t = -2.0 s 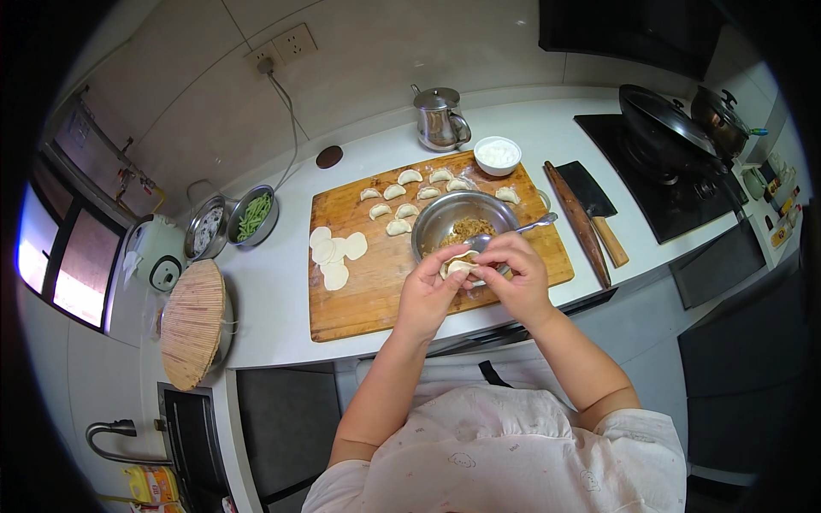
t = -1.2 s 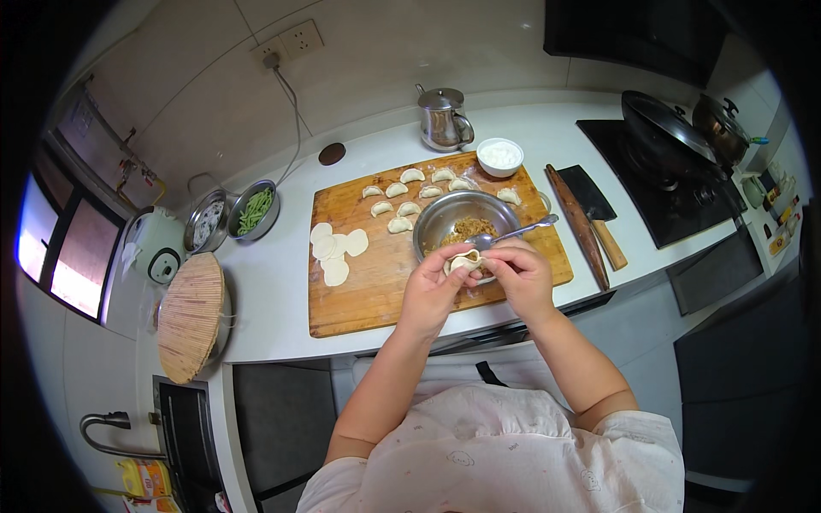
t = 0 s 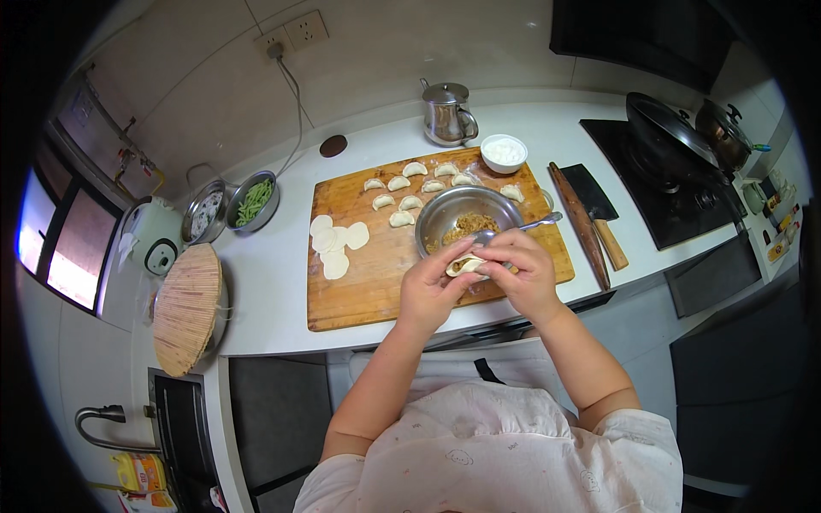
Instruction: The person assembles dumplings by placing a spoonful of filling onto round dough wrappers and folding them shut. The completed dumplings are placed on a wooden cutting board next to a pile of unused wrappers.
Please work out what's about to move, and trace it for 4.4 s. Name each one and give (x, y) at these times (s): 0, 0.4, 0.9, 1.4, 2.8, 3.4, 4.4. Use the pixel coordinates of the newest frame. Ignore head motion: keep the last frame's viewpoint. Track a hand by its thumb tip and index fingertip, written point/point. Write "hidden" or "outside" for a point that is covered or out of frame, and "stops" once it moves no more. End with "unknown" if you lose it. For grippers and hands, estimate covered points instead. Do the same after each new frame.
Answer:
left hand: (474, 274)/(468, 240) (476, 274)/(465, 230) (485, 278)/(473, 228) (476, 275)/(477, 251) (481, 273)/(484, 247) (482, 276)/(487, 256) (481, 269)/(478, 232)

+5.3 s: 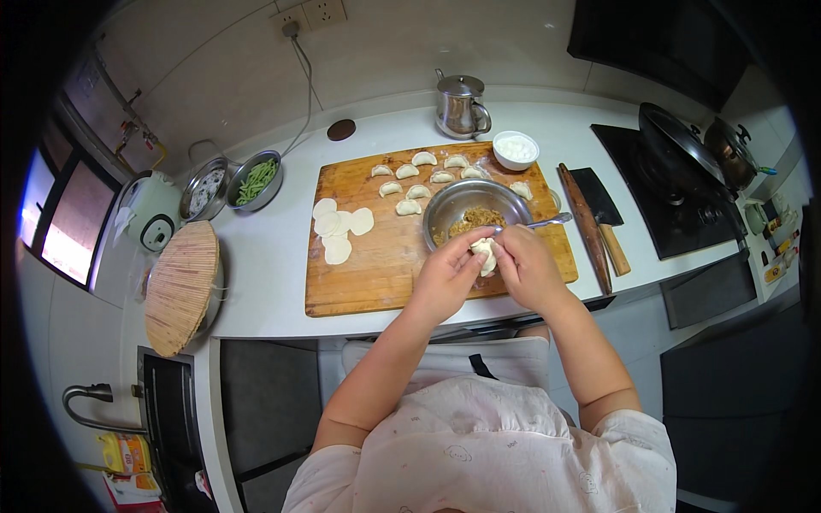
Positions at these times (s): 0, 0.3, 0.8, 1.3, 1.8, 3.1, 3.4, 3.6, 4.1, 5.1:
folded dumpling: (484, 255) (482, 250) (477, 248) (475, 254) (468, 256) (383, 177) (359, 195) stops
round dough wrapper: (362, 221) (362, 221) (362, 221) (362, 221) (362, 221) (362, 221) (362, 221) (362, 221) (362, 222) (380, 237)
left hand: (483, 257)/(490, 235) (480, 253)/(487, 231) (481, 250)/(485, 232) (477, 268)/(466, 215) (471, 265)/(462, 216) (314, 246)/(313, 235) (308, 251)/(302, 238) (310, 252)/(303, 238) (311, 251)/(305, 237) (361, 243)/(377, 228)
right hand: (493, 248)/(501, 250) (496, 250)/(503, 253) (492, 255)/(499, 256) (491, 263)/(493, 254) (486, 274)/(496, 263) (382, 186)/(376, 175) (365, 197)/(361, 186) (370, 196)/(366, 187) (370, 213)/(371, 207) (492, 199)/(489, 194)

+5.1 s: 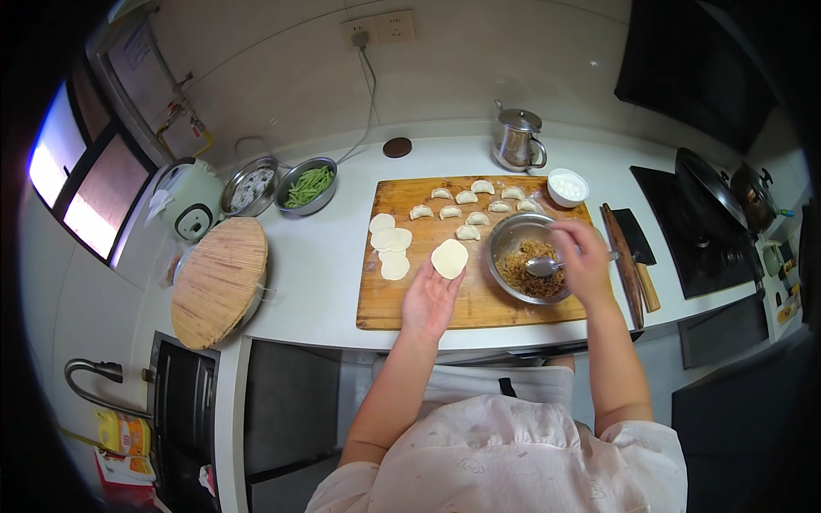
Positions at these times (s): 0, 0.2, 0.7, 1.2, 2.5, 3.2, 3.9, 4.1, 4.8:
round dough wrapper: (449, 258) (460, 263) (479, 262) (472, 255) (475, 263) (470, 259) (470, 257) (468, 256) (524, 243)
metal spoon: (554, 264) (554, 264) (562, 258) (569, 256) (543, 268) (538, 277) (536, 256) (540, 252) (576, 244)
left hand: (424, 261)/(439, 248) (449, 261)/(451, 248) (457, 251)/(460, 246) (445, 247)/(463, 235) (453, 247)/(465, 243) (442, 250)/(459, 237) (443, 248)/(459, 236) (451, 252)/(459, 237) (498, 227)/(517, 221)
right hand: (557, 234)/(554, 229) (635, 261)/(635, 259) (586, 250)/(578, 251) (596, 250)/(587, 251) (560, 274)/(555, 272) (553, 279)/(552, 279) (561, 244)/(556, 251) (570, 240)/(562, 246) (607, 246)/(598, 246)

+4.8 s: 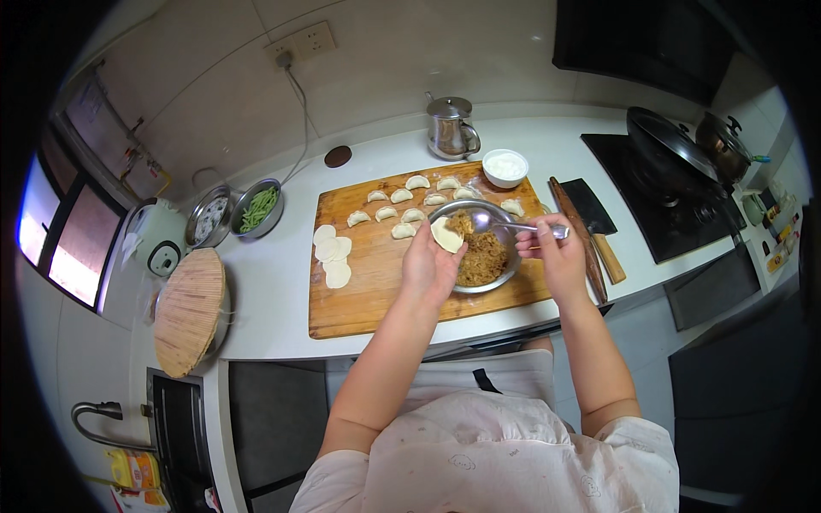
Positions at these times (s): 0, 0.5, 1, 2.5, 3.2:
metal spoon: (512, 226) (473, 265) (499, 275) (510, 254) (507, 237)
left hand: (425, 222)/(445, 212) (436, 218)/(457, 208) (423, 218)/(447, 208) (407, 217)/(435, 209) (427, 222)/(455, 215)
right hand: (540, 223)/(531, 224) (486, 308)/(474, 290) (508, 294)/(497, 277) (527, 277)/(524, 272) (551, 226)/(537, 230)

